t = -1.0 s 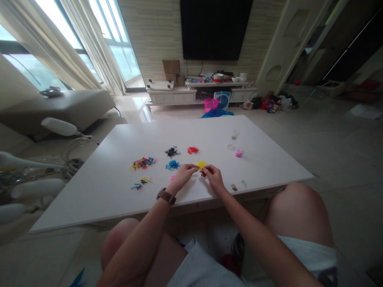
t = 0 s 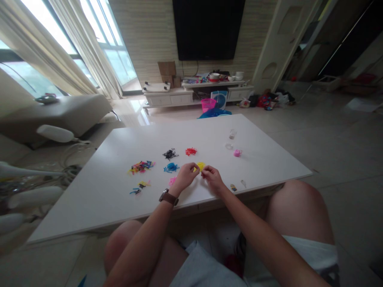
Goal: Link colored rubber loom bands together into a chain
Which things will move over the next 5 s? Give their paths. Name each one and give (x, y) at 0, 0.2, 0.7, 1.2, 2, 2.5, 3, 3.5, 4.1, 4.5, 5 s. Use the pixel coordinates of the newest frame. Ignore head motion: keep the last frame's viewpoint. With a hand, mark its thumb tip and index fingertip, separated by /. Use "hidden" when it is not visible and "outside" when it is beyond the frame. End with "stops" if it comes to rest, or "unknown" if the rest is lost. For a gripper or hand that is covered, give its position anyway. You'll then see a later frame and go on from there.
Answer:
left hand: (198, 170)/(199, 172) (200, 170)/(201, 171) (199, 170)/(200, 171) (190, 163)/(191, 164) (196, 167)/(197, 168) (188, 162)/(190, 164) (191, 163)/(191, 166) (189, 163)/(189, 166) (192, 165)/(195, 167) (185, 163)/(190, 160) (197, 174)/(200, 166)
right hand: (203, 171)/(204, 173) (204, 170)/(205, 171) (204, 171)/(206, 172) (203, 172)/(205, 172) (203, 172)/(205, 172) (203, 173)/(205, 172) (203, 172)/(204, 171) (205, 171)/(208, 172) (204, 168)/(204, 170) (203, 166)/(204, 168) (197, 171)/(195, 169)

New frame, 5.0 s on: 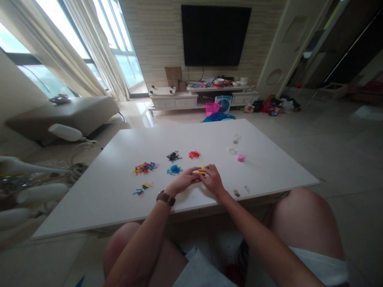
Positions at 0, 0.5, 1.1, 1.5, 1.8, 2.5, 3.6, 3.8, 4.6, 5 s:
left hand: (200, 177)/(203, 170) (198, 175)/(199, 171) (197, 172)/(198, 173) (197, 171)/(197, 172) (196, 171)/(197, 173) (188, 169)/(190, 171) (150, 172)/(150, 168) (149, 173)/(149, 170) unknown
right hand: (200, 175)/(198, 173) (202, 171)/(202, 172) (201, 172)/(200, 171) (202, 171)/(201, 171) (202, 171)/(202, 174) (206, 170)/(205, 172) stops

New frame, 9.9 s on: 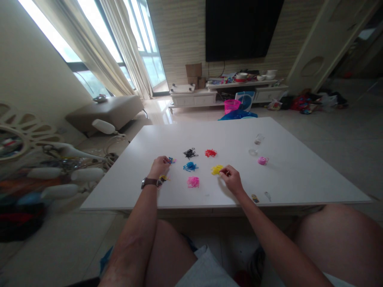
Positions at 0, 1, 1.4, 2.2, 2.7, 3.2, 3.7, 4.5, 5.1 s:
pink rubber band: hidden (213, 174) (211, 173) (214, 171) (209, 165) (191, 178) hidden hidden hidden
left hand: (169, 165)/(170, 163) (215, 176)/(212, 174) (207, 174)/(211, 170) (214, 172)/(213, 173) (206, 165)/(206, 168) (190, 178)/(190, 178) (199, 163)/(204, 166) (213, 176)/(216, 173) (192, 162)/(193, 163)
right hand: (222, 173)/(221, 174) (214, 175)/(213, 176) (217, 172)/(218, 175) stops

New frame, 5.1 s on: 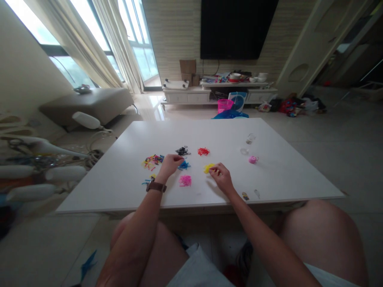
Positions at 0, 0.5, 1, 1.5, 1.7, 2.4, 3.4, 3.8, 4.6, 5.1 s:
red rubber band: (211, 170) (211, 170) (206, 170) (211, 166) (208, 157) hidden hidden hidden hidden hidden
left hand: (184, 161)/(185, 161) (186, 155)/(189, 156) (201, 163)/(207, 165) (182, 153)/(186, 153) (159, 149)/(162, 149) unknown
right hand: (210, 171)/(210, 172) (210, 171)/(210, 173) (205, 176)/(202, 174) (211, 168)/(210, 169) (209, 158)/(209, 160) (206, 168)/(205, 163) (208, 173)/(205, 170) (208, 174)/(204, 170) (208, 174)/(204, 173) (207, 174)/(204, 173)

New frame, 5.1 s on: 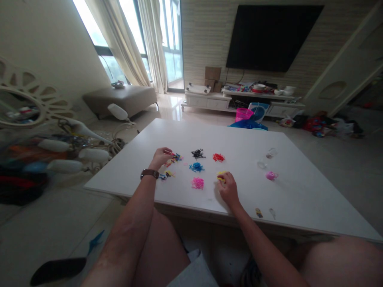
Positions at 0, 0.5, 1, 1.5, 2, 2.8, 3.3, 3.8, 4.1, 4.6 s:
small bunch of rubber bands: hidden hidden hidden hidden hidden hidden hidden (192, 162) (211, 176) (216, 177)
left hand: (175, 157)/(173, 154) (182, 161)/(181, 158) (183, 162)/(183, 160) (181, 161)/(182, 162) (179, 158)/(179, 159) (172, 162)/(172, 162) (170, 157)/(169, 159) (193, 160)/(192, 162) (214, 171)/(212, 173) (217, 175)/(216, 177)

